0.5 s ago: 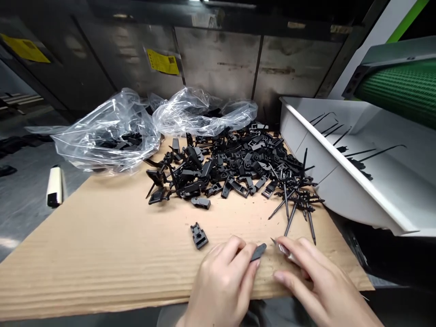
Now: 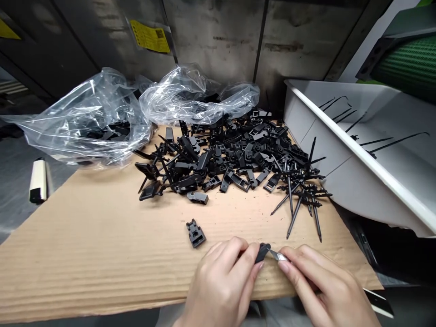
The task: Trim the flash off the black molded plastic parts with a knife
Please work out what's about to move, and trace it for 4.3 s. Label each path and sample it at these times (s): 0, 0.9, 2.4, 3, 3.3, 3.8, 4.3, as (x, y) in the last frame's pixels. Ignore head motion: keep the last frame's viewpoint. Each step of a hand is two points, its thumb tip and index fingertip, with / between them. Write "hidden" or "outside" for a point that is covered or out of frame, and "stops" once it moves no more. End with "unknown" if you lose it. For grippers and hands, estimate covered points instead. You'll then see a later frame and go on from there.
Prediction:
utility knife with cream handle: (281, 258) (278, 256) (278, 259) (276, 257) (273, 253) (279, 261) (287, 261)
left hand: (255, 262)/(264, 248) (255, 261)/(262, 251) (247, 244)/(253, 261) (246, 246)/(250, 263) (246, 247)/(251, 262) stops
right hand: (289, 268)/(279, 258) (287, 265)/(274, 259) (291, 271)/(272, 257) (296, 260)/(273, 250) (297, 267)/(273, 256) (306, 272)/(279, 257) (294, 269)/(271, 255)

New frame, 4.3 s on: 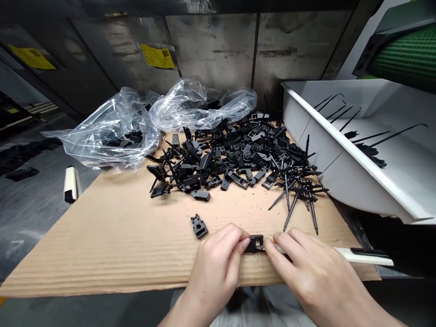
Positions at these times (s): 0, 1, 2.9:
black molded plastic clip: (254, 243) (255, 245) (255, 261)
utility knife with cream handle: (281, 250) (285, 257) (269, 264)
left hand: (245, 240)/(251, 254) (256, 249)/(267, 241) (251, 260)/(259, 274)
right hand: (286, 256)/(266, 245) (284, 274)/(270, 255) (278, 274)/(264, 267)

